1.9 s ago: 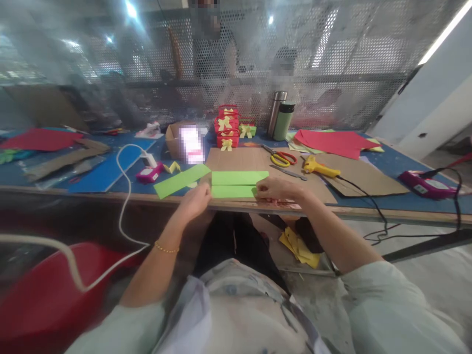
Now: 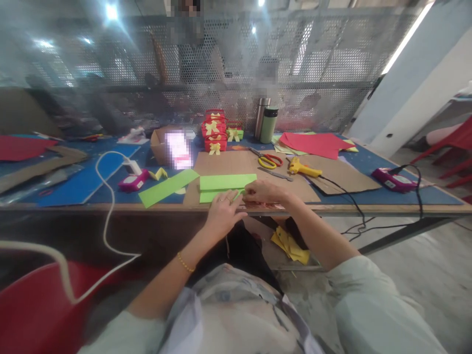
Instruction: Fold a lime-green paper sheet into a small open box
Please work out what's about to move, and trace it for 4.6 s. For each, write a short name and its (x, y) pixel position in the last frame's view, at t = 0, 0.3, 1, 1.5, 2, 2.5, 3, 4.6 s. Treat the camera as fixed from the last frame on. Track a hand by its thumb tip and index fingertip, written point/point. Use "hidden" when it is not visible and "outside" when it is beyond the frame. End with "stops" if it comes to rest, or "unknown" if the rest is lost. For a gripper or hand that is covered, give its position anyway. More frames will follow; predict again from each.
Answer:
left hand: (244, 210)/(243, 197) (242, 214)/(243, 196) (243, 216)/(247, 197) (223, 214)/(225, 197) (248, 215)/(245, 193) (229, 217)/(227, 195) (227, 203)/(221, 192) (232, 202)/(226, 194)
right hand: (246, 198)/(253, 201) (254, 199)/(261, 202) (252, 197)/(258, 200) (257, 198)/(262, 199) (257, 197)/(262, 200) (255, 198)/(261, 200) (255, 198)/(260, 201) (243, 192)/(240, 182)

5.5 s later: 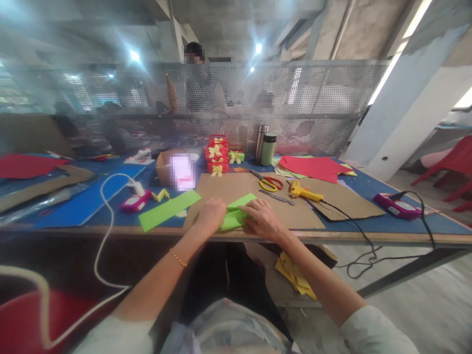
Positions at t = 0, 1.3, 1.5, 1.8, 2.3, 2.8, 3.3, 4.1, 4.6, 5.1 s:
creased lime-green paper sheet: (234, 212) (241, 215) (242, 213) (239, 206) (240, 203) (240, 205) (241, 207) stops
left hand: (223, 209)/(223, 213) (210, 222)/(223, 224) (219, 223)/(224, 221) (217, 207)/(215, 215) (220, 202)/(214, 186) (216, 205)/(220, 200) (216, 207)/(220, 202) (215, 207)/(218, 204) (215, 206)/(218, 206) (213, 210)/(220, 208)
right hand: (245, 218)/(236, 210) (268, 222)/(258, 218) (264, 223)/(257, 221) (262, 212)/(266, 221) (262, 206)/(263, 192) (260, 207)/(255, 206) (264, 210)/(255, 207) stops

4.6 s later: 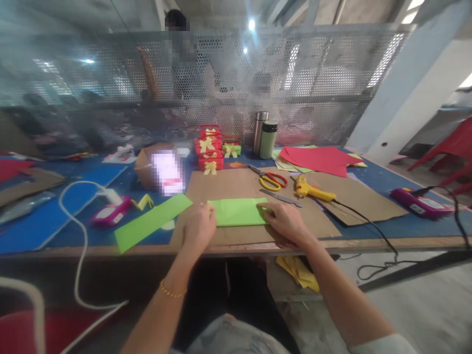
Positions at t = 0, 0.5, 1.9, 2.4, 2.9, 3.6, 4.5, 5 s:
left hand: (209, 212)/(213, 211) (207, 217)/(214, 212) (204, 216)/(210, 214) (204, 216)/(210, 213) (206, 213)/(209, 216) (217, 211)/(225, 203) (225, 213)/(241, 207) (225, 212)/(243, 204)
right hand: (267, 212)/(258, 206) (268, 213)/(259, 206) (267, 211)/(258, 206) (267, 211)/(257, 206) (268, 212)/(261, 204) (264, 213)/(247, 205) (245, 243)/(240, 227) (272, 239)/(264, 227)

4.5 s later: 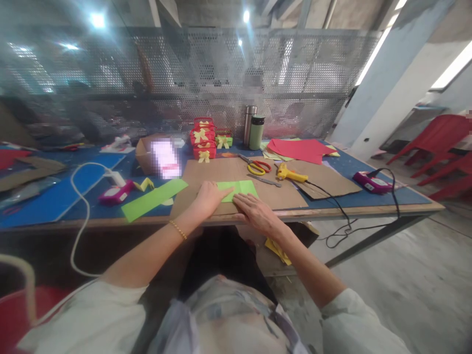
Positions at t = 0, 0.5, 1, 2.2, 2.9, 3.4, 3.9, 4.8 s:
creased lime-green paper sheet: (232, 191) (231, 192) (233, 191) (223, 191) stops
left hand: (216, 194)/(231, 190) (216, 193)/(233, 187) (215, 196)/(232, 187) (229, 194)/(218, 195) (228, 198)/(218, 195) (211, 196)/(199, 193) (203, 197)/(199, 193) (222, 197)/(210, 196)
right hand: (233, 215)/(229, 204) (254, 212)/(248, 204) (256, 189)/(253, 193) (237, 193)/(239, 198) (236, 194)/(238, 199) (234, 195)/(236, 198) stops

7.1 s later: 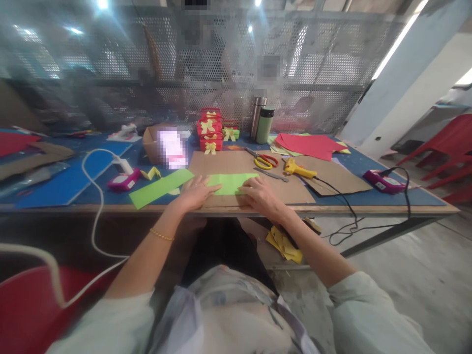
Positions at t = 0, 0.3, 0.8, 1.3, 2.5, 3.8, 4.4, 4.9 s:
left hand: (211, 193)/(219, 187) (210, 192)/(222, 187) (222, 202)/(224, 199) (226, 203)/(232, 197) (209, 198)/(209, 201) (201, 198)/(200, 199) (208, 187)/(214, 185) (227, 194)/(226, 197)
right hand: (242, 196)/(237, 194) (233, 204)/(230, 199) (234, 205)/(229, 198) (236, 202)/(236, 203) (236, 200)/(235, 201) (237, 199)/(236, 200) (236, 199)/(236, 200) (241, 189)/(246, 195)

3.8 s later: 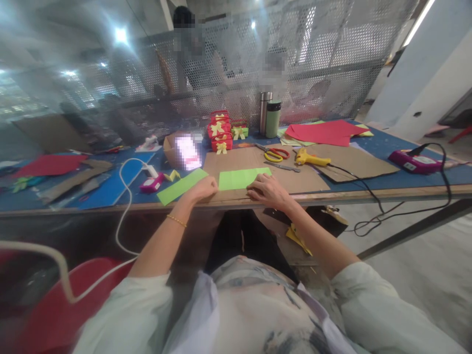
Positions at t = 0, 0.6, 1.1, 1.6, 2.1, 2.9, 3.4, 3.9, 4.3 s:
left hand: (216, 193)/(215, 194) (221, 182)/(227, 180) (239, 188)/(239, 191) (245, 187)/(242, 189) (243, 186)/(241, 190) (244, 186)/(240, 188) (221, 188)/(219, 190) (227, 189)/(232, 192) (237, 189)/(238, 185)
right hand: (248, 192)/(248, 193) (248, 192)/(249, 193) (252, 182)/(258, 188) (251, 187)/(257, 191) (268, 186)/(275, 189) (259, 179)/(262, 182) (261, 184)/(261, 184) (272, 185)/(272, 189) (272, 182)/(271, 186)

